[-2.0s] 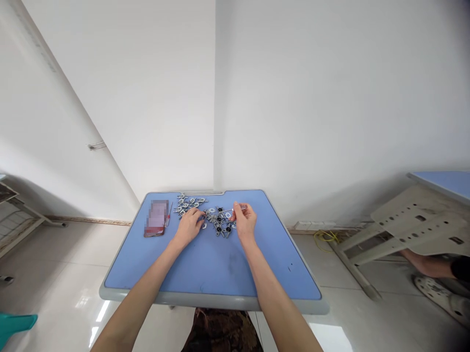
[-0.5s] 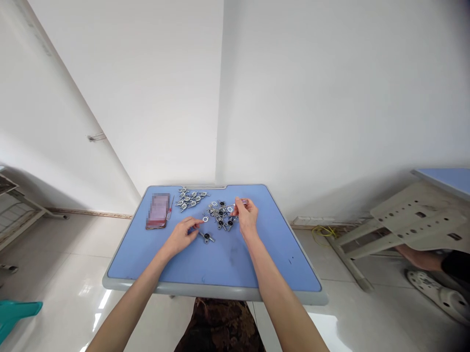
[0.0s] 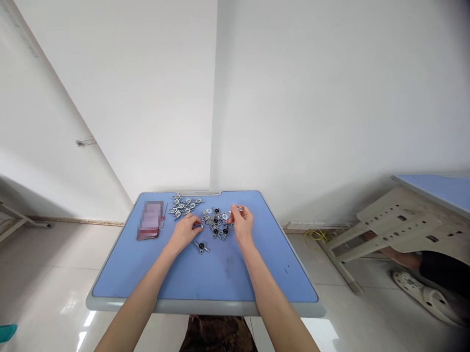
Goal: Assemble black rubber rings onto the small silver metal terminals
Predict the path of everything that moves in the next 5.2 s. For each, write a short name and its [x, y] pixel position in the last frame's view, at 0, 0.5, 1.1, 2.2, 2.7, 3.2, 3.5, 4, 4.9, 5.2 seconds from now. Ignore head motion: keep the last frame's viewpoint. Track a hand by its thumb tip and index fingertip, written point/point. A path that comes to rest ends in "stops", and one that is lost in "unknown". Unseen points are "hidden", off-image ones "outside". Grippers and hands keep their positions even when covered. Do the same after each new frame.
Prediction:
small silver disc: hidden hidden hidden [210, 218] [205, 236] [202, 243] stops
left hand: [200, 226]/[202, 224] [198, 230]/[201, 228] [206, 223]/[207, 225] [202, 222]/[205, 223] [198, 248]/[202, 242] [196, 244]/[200, 244] [199, 245]/[203, 240] [203, 243]/[205, 242] [201, 243]/[206, 238] [186, 221]/[190, 221]
right hand: [232, 204]/[234, 210] [234, 203]/[232, 213] [220, 214]/[220, 218] [210, 216]/[213, 224] [209, 238]/[211, 242] [208, 241]/[208, 246] [211, 241]/[209, 245] [211, 241]/[210, 244] [216, 229]/[215, 236] [222, 226]/[219, 231]

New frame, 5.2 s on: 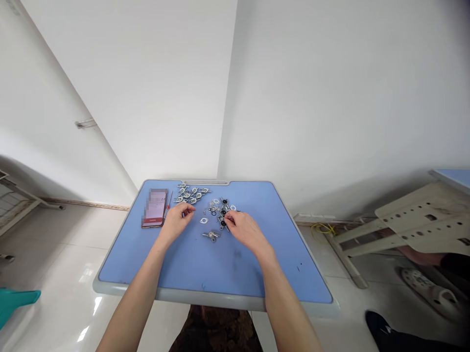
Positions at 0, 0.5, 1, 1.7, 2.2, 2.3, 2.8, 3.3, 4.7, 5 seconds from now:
black rubber ring: hidden hidden hidden hidden hidden [232, 220] [220, 222] [214, 227] [212, 233] hidden
left hand: [192, 213]/[196, 212] [201, 220]/[203, 218] [202, 220]/[204, 215] [196, 215]/[200, 214] [196, 215]/[200, 215] [196, 215]/[200, 215] [208, 219]/[210, 219] [212, 226]/[211, 230] [208, 230]/[210, 232] [208, 234]/[212, 231]
right hand: [230, 219]/[227, 224] [229, 217]/[225, 220] [228, 217]/[225, 220] [242, 222]/[238, 221] [236, 218]/[234, 219] [236, 220]/[233, 219] [222, 222]/[221, 224] [217, 226]/[218, 230] [216, 229]/[214, 233] [220, 215]/[219, 222]

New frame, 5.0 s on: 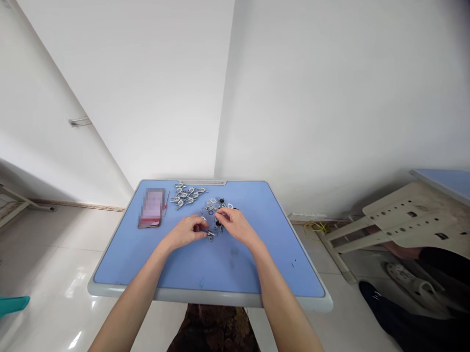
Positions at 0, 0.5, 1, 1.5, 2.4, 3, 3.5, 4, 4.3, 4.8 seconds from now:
silver oval flange ring: [203, 218] [203, 218] [203, 218] [202, 219] [199, 221] [197, 221] [206, 222] [211, 227] [210, 233] [209, 233]
left hand: [206, 233]/[209, 230] [205, 236]/[209, 234] [197, 230]/[206, 227] [200, 218]/[202, 215] [198, 222]/[199, 219] [195, 221]/[199, 219] [207, 222]/[208, 221] [211, 229]/[212, 226] [209, 224]/[211, 223] [204, 229]/[210, 229]
right hand: [217, 214]/[216, 220] [222, 209]/[221, 216] [222, 209]/[222, 216] [222, 209]/[223, 218] [221, 210]/[221, 218] [218, 212]/[219, 219] [212, 220]/[210, 224] [215, 227]/[214, 231] [220, 234]/[219, 236] [219, 234]/[216, 236]

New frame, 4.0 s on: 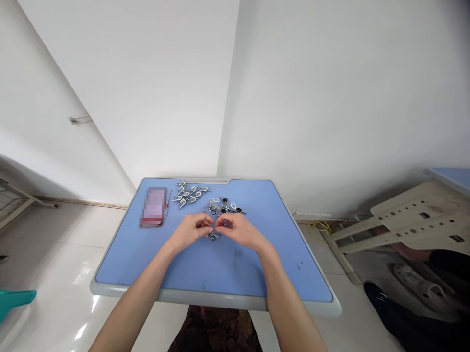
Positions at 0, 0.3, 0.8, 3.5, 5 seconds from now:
silver metal terminal with black center: [212, 236] [212, 236] [211, 234] [213, 235] [219, 243]
silver oval flange ring: [214, 228] [213, 234] [212, 233] [214, 234] [219, 243]
left hand: [214, 230]/[215, 227] [212, 225]/[214, 223] [207, 230]/[213, 230] [212, 238]/[213, 233] [211, 241]/[212, 242]

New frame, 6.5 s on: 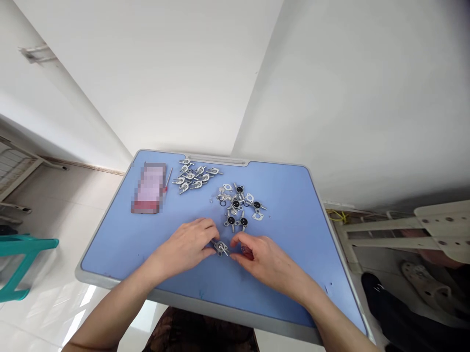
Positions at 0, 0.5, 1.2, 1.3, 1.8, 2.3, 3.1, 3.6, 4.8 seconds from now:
silver metal terminal with black center: [220, 247] [220, 247] [219, 248] [219, 248] [221, 247] [220, 248] [222, 248] [223, 248] [229, 263]
silver oval flange ring: [221, 247] [221, 247] [220, 248] [220, 248] [221, 247] [221, 248] [223, 248] [223, 248] [229, 263]
left hand: [214, 247]/[216, 243] [203, 222]/[208, 225] [210, 243]/[219, 241] [210, 243]/[219, 242] [210, 242]/[216, 243] [213, 252]/[217, 243] [223, 250]/[216, 247] [220, 250]/[213, 249] [224, 264]/[218, 269]
right hand: [236, 253]/[234, 252] [242, 241]/[242, 243] [231, 248]/[231, 250] [231, 247]/[231, 249] [231, 247]/[234, 252] [233, 248]/[231, 250] [232, 248]/[229, 251] [231, 250]/[233, 256] [259, 234]/[260, 240]

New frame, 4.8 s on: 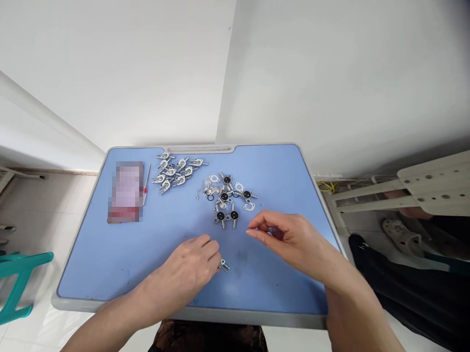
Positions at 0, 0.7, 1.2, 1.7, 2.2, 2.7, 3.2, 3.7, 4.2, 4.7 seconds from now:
silver metal terminal with black center: [222, 263] [218, 253] [217, 251] stops
silver oval flange ring: [222, 263] [219, 253] [218, 251] stops
tiny silver screw: hidden hidden hidden [194, 191] [226, 250] [221, 251] [219, 249] [218, 249] [220, 249] hidden
left hand: [217, 265]/[211, 271] [215, 256]/[211, 257] [215, 254]/[210, 253] stops
right hand: [251, 230]/[252, 235] [263, 201]/[257, 202] [217, 198]/[210, 201] [199, 191]/[197, 195] [230, 243]/[229, 250] [228, 249]/[227, 255] [228, 250]/[230, 255] [225, 251]/[230, 250] [224, 251]/[229, 253] [240, 210]/[229, 211]

